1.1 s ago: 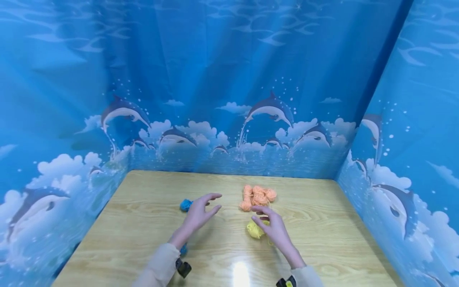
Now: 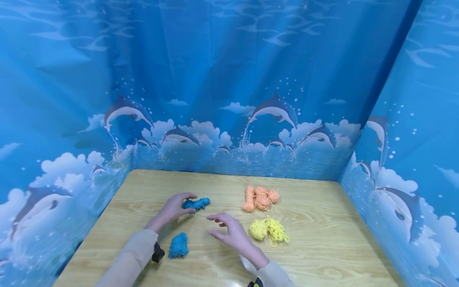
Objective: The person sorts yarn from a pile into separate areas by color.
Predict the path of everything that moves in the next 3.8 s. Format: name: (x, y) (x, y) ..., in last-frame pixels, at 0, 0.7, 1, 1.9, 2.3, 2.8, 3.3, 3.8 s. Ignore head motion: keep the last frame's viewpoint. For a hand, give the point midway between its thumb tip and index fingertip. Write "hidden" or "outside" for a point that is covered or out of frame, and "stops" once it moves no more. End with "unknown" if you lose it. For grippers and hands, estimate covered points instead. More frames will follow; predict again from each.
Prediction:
long thin blue yarn skein: (196, 205) (194, 205) (194, 205) (195, 204) (196, 205) (200, 209) (205, 212) (211, 218)
short thick blue yarn bundle: (179, 246) (179, 246) (178, 245) (190, 237) (207, 229) (228, 226) (246, 227) (260, 238)
left hand: (195, 203) (192, 207) (192, 207) (196, 206) (196, 206) (200, 209) (205, 213) (211, 219)
right hand: (207, 225) (181, 240) (175, 243) (188, 238) (205, 229) (224, 225) (242, 227) (257, 238)

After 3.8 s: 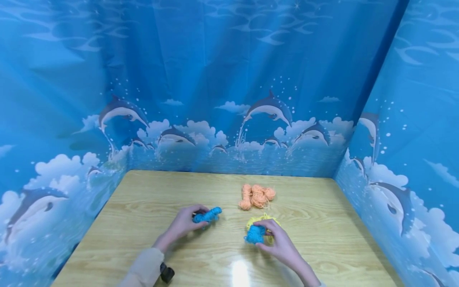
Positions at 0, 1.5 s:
long thin blue yarn skein: (207, 216) (226, 237)
short thick blue yarn bundle: (256, 234) (254, 261)
left hand: (208, 218) (227, 241)
right hand: (254, 235) (252, 263)

